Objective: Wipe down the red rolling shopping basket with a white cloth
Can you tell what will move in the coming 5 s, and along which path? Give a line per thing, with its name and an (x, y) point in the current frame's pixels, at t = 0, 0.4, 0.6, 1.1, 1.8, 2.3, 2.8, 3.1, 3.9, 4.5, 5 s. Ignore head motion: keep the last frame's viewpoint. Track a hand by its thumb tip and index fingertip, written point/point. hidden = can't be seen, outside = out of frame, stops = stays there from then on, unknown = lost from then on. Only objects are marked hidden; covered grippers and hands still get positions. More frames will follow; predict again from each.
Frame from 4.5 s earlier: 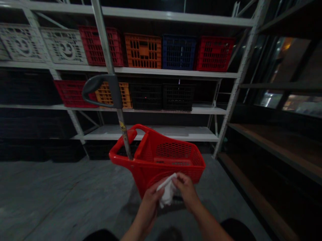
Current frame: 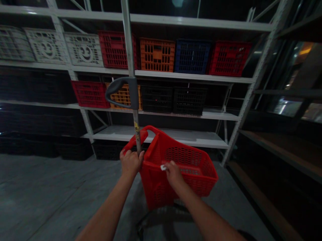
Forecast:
red rolling shopping basket: (171, 166) (172, 166) (172, 166) (172, 165) (171, 166) (169, 166) (162, 166) (161, 167) (162, 168) (163, 172) (164, 172)
white cloth: (164, 167) (147, 160) (167, 165) (168, 165) (185, 170) (206, 180) (198, 180) (189, 195) (199, 171) (189, 198) (198, 182)
left hand: (143, 153)/(138, 157) (145, 152)/(140, 156) (144, 152)/(139, 156) (145, 152)/(139, 156) (143, 152)/(137, 157) (151, 158)/(146, 150) (185, 181)/(181, 187) (183, 183)/(180, 188) (178, 190)/(176, 196) (169, 196)/(166, 203) (173, 187)/(168, 193)
right hand: (169, 170)/(162, 169) (150, 161)/(146, 160) (170, 167)/(166, 167) (174, 168)/(170, 166) (191, 173)/(187, 171) (209, 179)/(204, 178) (202, 184)/(196, 179) (195, 198)/(188, 193) (202, 174)/(197, 171) (195, 202)/(188, 198) (202, 185)/(198, 182)

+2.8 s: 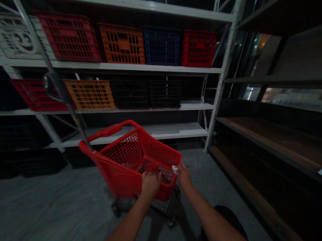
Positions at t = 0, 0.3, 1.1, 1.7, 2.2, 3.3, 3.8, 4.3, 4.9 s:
white cloth: (175, 169) (166, 185) (176, 162) (165, 189) (174, 172) (165, 180) (162, 177) (157, 157) (153, 162)
left hand: (161, 173)/(159, 179) (159, 175)/(157, 181) (154, 183)/(153, 189) (145, 192)/(143, 198) (149, 182)/(145, 188) (159, 189)/(153, 196) (156, 189)/(150, 196) (142, 201)/(137, 207) (148, 191)/(145, 196)
right hand: (178, 173)/(173, 169) (172, 187)/(165, 184) (179, 164)/(174, 162) (171, 190)/(164, 188) (178, 174)/(174, 172) (163, 181)/(164, 183) (163, 178)/(159, 178) (158, 159)/(155, 159) (153, 163)/(150, 164)

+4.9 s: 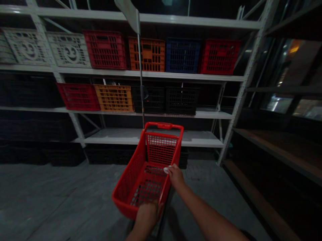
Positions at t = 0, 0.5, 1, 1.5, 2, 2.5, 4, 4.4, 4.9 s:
red rolling shopping basket: (150, 173) (150, 175) (149, 173) (151, 170) (151, 169) (146, 172) (143, 174) stops
white cloth: (167, 170) (168, 170) (168, 166) (152, 180) (167, 167) (177, 157) (180, 163) (197, 148) (187, 163)
left hand: (161, 202)/(156, 207) (154, 210)/(151, 216) (139, 211)/(135, 218) (150, 187)/(146, 191) (148, 188)/(144, 191) (135, 191)/(130, 196) (168, 168)/(164, 171) (165, 170)/(162, 173) (174, 175)/(165, 170)
right hand: (167, 172)/(164, 172) (170, 171)/(167, 172) (171, 167)/(166, 167) (158, 180)/(152, 179) (172, 165)/(168, 166) (182, 156)/(178, 157) (185, 164)/(184, 160) (200, 148)/(197, 146) (190, 164)/(186, 163)

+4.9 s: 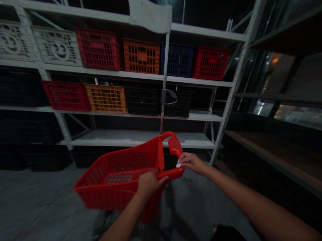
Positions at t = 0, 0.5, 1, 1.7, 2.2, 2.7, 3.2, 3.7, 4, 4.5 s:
red rolling shopping basket: (133, 177) (132, 176) (132, 178) (131, 175) (133, 174) (134, 173) (137, 169) (135, 170) (132, 169) (130, 169)
white cloth: (179, 164) (178, 163) (166, 145) (168, 143) (176, 146) (169, 168) (168, 163) (170, 152) (165, 148) (142, 169)
left hand: (166, 177)/(157, 172) (165, 179)/(156, 173) (163, 182)/(155, 178) (161, 184)/(152, 179) (153, 185)/(145, 183) (141, 186)/(141, 174) (162, 174)/(154, 177) (157, 181)/(148, 177) (156, 181)/(148, 177) (149, 182)/(141, 176)
right hand: (182, 165)/(178, 165) (179, 164)/(176, 168) (169, 148)/(166, 149) (170, 141)/(167, 142) (178, 147)/(175, 147) (169, 172)/(168, 170) (172, 167)/(168, 162) (172, 153)/(168, 152) (167, 147)/(165, 149) (144, 167)/(141, 171)

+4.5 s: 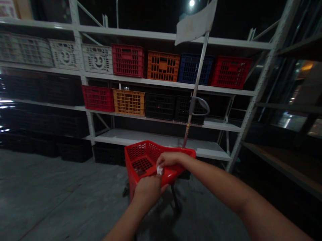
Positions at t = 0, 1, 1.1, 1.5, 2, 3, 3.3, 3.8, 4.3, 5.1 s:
red rolling shopping basket: (150, 169) (154, 166) (155, 167) (157, 167) (156, 169) (155, 170) (156, 170) (155, 168) (158, 170) (161, 172)
white cloth: (160, 171) (168, 162) (160, 168) (185, 156) (180, 158) (185, 162) (182, 162) (183, 165) (175, 167) (190, 169)
left hand: (167, 185)/(159, 178) (160, 181)/(153, 173) (159, 179)/(152, 175) (155, 178)/(149, 171) (148, 176)/(143, 169) (140, 178)/(139, 169) (148, 172)/(142, 170) (144, 168)/(137, 172) (145, 169)/(139, 173) (142, 168)/(136, 171)
right hand: (161, 169)/(158, 172) (173, 164)/(168, 163) (165, 174)/(159, 171) (190, 160)/(185, 156) (183, 158)/(178, 159) (190, 164)/(183, 163) (181, 166)/(175, 162) (185, 165)/(180, 164) (177, 165)/(174, 167) (191, 179)/(184, 174)

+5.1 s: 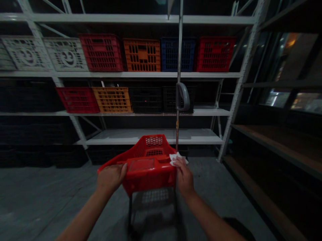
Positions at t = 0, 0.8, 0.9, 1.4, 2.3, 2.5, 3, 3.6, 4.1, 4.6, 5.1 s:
red rolling shopping basket: (150, 165) (150, 164) (148, 166) (144, 167) (151, 166) (153, 166) (158, 165) (155, 168) (155, 170) (155, 170) (159, 169)
white cloth: (177, 159) (176, 157) (174, 159) (170, 165) (164, 165) (167, 165) (157, 167) (144, 166) (133, 166) (135, 169) (139, 143)
left hand: (127, 165)/(124, 169) (133, 164)/(132, 158) (159, 167)/(158, 163) (165, 169)/(159, 173) (152, 183)/(148, 182) (144, 180)/(141, 180) (149, 176)/(139, 179) (138, 174)/(129, 180) (131, 177)/(120, 185) (132, 176)/(123, 182) (134, 180)/(124, 187)
right hand: (178, 168)/(170, 164) (182, 163)/(178, 159) (176, 163)/(170, 159) (175, 170)/(169, 165) (172, 168)/(168, 162) (171, 168)/(164, 164) (166, 174)/(156, 168) (136, 160)/(136, 162) (136, 167)/(131, 167) (132, 171)/(131, 170) (138, 147)/(137, 148)

